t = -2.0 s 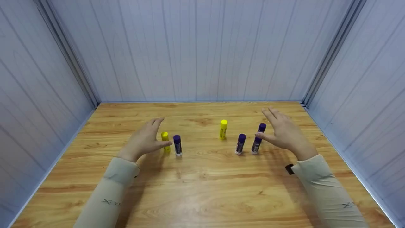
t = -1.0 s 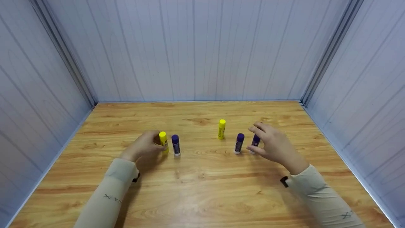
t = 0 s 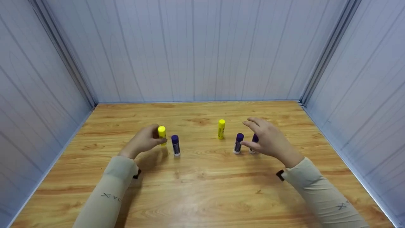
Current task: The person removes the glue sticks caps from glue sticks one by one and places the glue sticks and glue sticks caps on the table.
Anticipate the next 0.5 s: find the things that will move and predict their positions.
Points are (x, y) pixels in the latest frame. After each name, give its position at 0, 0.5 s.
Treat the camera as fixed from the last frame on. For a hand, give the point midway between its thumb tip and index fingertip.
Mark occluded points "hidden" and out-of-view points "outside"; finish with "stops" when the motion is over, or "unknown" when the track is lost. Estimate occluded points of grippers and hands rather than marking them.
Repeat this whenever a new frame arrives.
yellow glue stick: (163, 137) (170, 129)
yellow glue stick cap: (162, 130) (172, 122)
left hand: (163, 137) (170, 129)

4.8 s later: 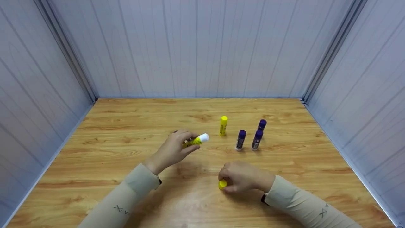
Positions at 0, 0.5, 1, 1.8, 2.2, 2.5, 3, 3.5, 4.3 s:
yellow glue stick: (196, 141) (200, 152) (200, 167) (199, 177) stops
left hand: (199, 143) (200, 153) (200, 168) (198, 177) (198, 177) (198, 178) (193, 171) (189, 143) (177, 132)

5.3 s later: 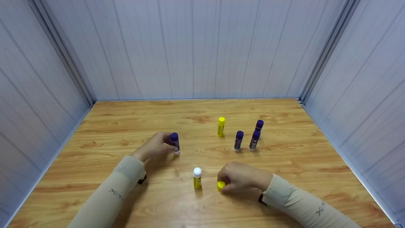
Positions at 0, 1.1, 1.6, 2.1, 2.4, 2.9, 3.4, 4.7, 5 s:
purple glue stick: (176, 145) (172, 134) (175, 127) (189, 131) (192, 133) (195, 135) (201, 138) (208, 137) (208, 138)
purple glue stick cap: (174, 137) (170, 125) (177, 118) (196, 126) (200, 130) (204, 133) (210, 136) (217, 138) (216, 138)
left hand: (176, 145) (174, 132) (177, 127) (190, 133) (193, 135) (196, 136) (200, 139) stops
right hand: (219, 188) (220, 188) (219, 188) (219, 188) (220, 188) (218, 180) (217, 151) (210, 139) (208, 140)

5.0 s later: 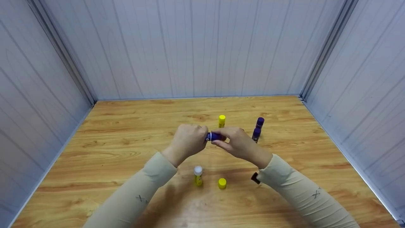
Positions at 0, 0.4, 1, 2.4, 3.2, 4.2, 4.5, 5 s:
purple glue stick: (208, 136) (208, 137) (207, 140) (196, 138) (195, 134) (196, 129) stops
purple glue stick cap: (216, 136) (216, 137) (216, 140) (226, 139) (223, 145) (221, 163) (220, 164) (220, 167)
left hand: (200, 134) (200, 137) (200, 141) (189, 140) (191, 138) (199, 131) stops
right hand: (209, 138) (209, 138) (209, 141) (221, 139) (219, 143) (219, 162) (217, 165) (218, 167)

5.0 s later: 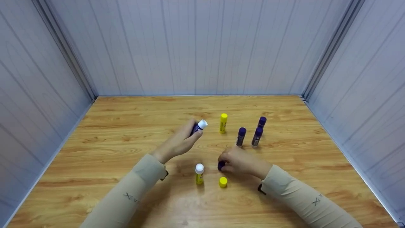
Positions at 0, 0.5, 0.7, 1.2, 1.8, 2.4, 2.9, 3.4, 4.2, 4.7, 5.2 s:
purple glue stick: (198, 128) (198, 129) (198, 132) (199, 149) (199, 157) stops
left hand: (200, 129) (200, 130) (201, 134) (199, 149) (198, 158) stops
right hand: (218, 166) (218, 167) (218, 166) (218, 167) (218, 167) (218, 167) (218, 166) (220, 154) (234, 127) (237, 135) (239, 140)

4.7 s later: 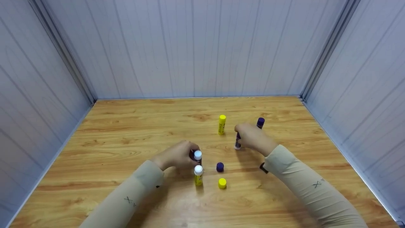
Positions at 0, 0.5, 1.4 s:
purple glue stick: (238, 141) (238, 142) (237, 126)
purple glue stick cap: (239, 134) (240, 131) (241, 125)
left hand: (197, 161) (198, 161) (188, 139)
right hand: (235, 137) (237, 141) (235, 126)

